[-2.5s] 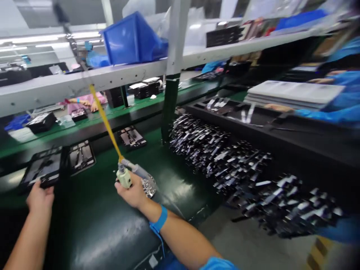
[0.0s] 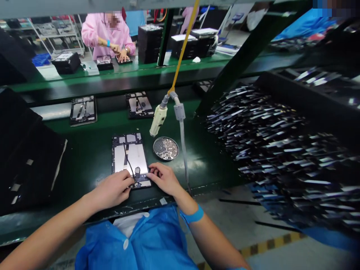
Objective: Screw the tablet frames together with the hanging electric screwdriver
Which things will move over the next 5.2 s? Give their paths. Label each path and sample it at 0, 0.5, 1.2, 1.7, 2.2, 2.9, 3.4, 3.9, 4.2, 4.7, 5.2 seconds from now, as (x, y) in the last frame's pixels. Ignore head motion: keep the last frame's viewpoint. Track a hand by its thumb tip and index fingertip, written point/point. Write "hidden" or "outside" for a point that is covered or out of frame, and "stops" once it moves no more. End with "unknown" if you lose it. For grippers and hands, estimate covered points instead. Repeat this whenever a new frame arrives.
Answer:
open black and silver tablet frame: (130, 159) (130, 159) (130, 160) (130, 158) (131, 160) (131, 159) (131, 160) (131, 158) (134, 146) (135, 142) (135, 142)
left hand: (129, 187)/(135, 186) (131, 193)/(138, 186) (126, 189)/(137, 183) (127, 190)/(136, 184) (131, 189)/(136, 185) (130, 191)/(136, 188) (132, 189)/(137, 187) (128, 186)/(134, 182) (135, 167)/(138, 165) (136, 163)/(139, 161) (136, 164)/(139, 161)
right hand: (147, 174)/(148, 169) (147, 173)/(148, 169) (147, 173)/(148, 169) (148, 173)/(148, 169) (148, 174)/(148, 169) (148, 174)/(148, 169) (149, 174)/(149, 169) (168, 151)/(169, 148) (149, 119)/(154, 113) (165, 129)/(168, 127) (164, 129)/(169, 128)

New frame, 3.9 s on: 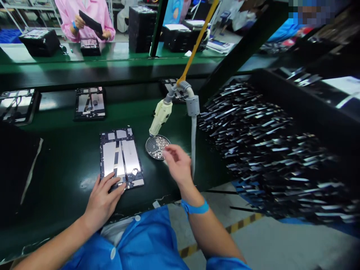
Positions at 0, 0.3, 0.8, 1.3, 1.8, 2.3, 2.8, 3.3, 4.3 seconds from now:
cream hanging electric screwdriver: (160, 117) (154, 116) (172, 128) (172, 129) (151, 143) (139, 151) (174, 133) (173, 132) (146, 144)
open black and silver tablet frame: (121, 158) (125, 144) (125, 140) stops
left hand: (118, 189)/(125, 185) (125, 168)/(128, 165) (127, 164)/(130, 161) (126, 164)/(130, 161) (127, 163)/(131, 159) (124, 167)/(129, 163) (126, 164)/(130, 160) (126, 164)/(130, 161) (129, 165)/(130, 158)
right hand: (162, 151)/(163, 147) (141, 114)/(147, 107) (159, 126)/(162, 124) (158, 127)/(163, 125) (133, 146)/(138, 138) (125, 155)/(129, 148) (159, 129)/(164, 126) (160, 129)/(163, 126) (128, 147)/(133, 138)

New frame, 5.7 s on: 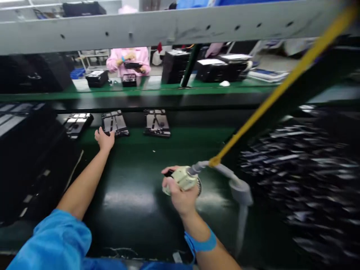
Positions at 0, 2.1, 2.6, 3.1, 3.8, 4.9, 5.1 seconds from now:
cream hanging electric screwdriver: (183, 180) hidden (181, 153) stops
open black and silver tablet frame: (114, 123) hidden hidden (76, 131) stops
open black and silver tablet frame: (76, 124) hidden hidden (145, 213) (142, 196) (146, 198) (145, 196)

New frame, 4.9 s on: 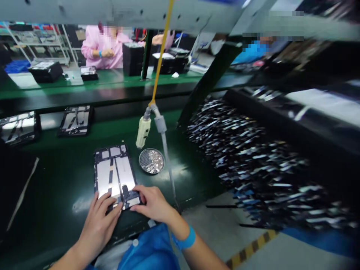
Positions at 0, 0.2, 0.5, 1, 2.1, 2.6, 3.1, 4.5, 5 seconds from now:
cream hanging electric screwdriver: (143, 131) (143, 131) (141, 132) (159, 140) (154, 147) (146, 149) (129, 154) hidden (149, 151)
open black and silver tablet frame: (116, 177) (116, 176) (119, 162) (118, 154) (120, 156) (121, 157) (117, 153) (121, 158) (121, 158)
left hand: (114, 210)/(122, 203) (113, 206)/(122, 200) (118, 185)/(123, 181) (119, 179)/(122, 175) stops
right hand: (132, 209)/(133, 191) (143, 176)/(144, 169) (133, 135)/(138, 128) (148, 142)/(151, 136) (143, 149)/(146, 145) (135, 148)/(141, 142) (121, 159)/(126, 151) unknown

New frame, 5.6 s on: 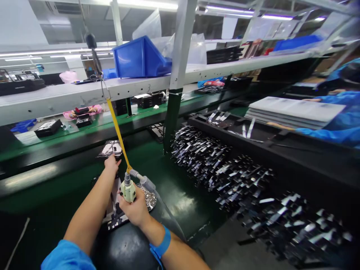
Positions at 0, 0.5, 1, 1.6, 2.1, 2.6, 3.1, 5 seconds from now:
cream hanging electric screwdriver: (128, 191) (141, 180) (141, 180) (141, 184) (140, 184) (108, 202) (109, 207) (126, 194)
open black and silver tablet frame: (114, 206) (108, 196) (105, 196) (103, 196) (98, 197) (88, 198) (85, 199) (30, 189)
left hand: (115, 152)/(115, 153) (106, 182)/(107, 180) (97, 216)/(100, 211) (97, 217)/(100, 212) (97, 215)/(100, 212) (97, 213)/(100, 211) (98, 218)/(101, 214) (76, 162)/(74, 166)
right hand: (120, 197)/(119, 194) (128, 184)/(130, 180) (129, 183)/(132, 179) (129, 187)/(132, 183) (129, 186)/(132, 182) (95, 209)/(99, 200) (94, 215)/(97, 207) (116, 202)/(116, 200)

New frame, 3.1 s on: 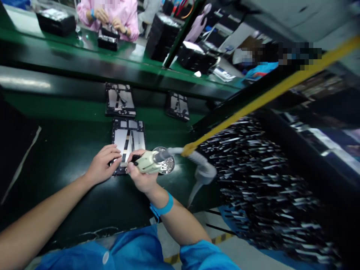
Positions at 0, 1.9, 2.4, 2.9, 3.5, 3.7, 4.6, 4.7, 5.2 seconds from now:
cream hanging electric screwdriver: (147, 162) (167, 157) (168, 152) (174, 153) (180, 152) (182, 152) (177, 153) stops
open black and silver tablet frame: (128, 145) (76, 102) stops
open black and silver tablet frame: (120, 100) (120, 100) (119, 113) (151, 171) (151, 170) (152, 168) (148, 166) (147, 164) (143, 163)
left hand: (120, 161)/(123, 159) (101, 91)/(96, 94) (87, 113)/(86, 105) (113, 174)/(109, 161) (137, 181)/(139, 177) (131, 194)/(138, 189) (134, 196)/(143, 192) (134, 196)/(142, 193) (132, 191)/(140, 188)
right hand: (128, 162)/(131, 156) (154, 160)/(154, 158) (158, 156)/(158, 154) (160, 155)/(161, 152) (164, 153)/(166, 148) stops

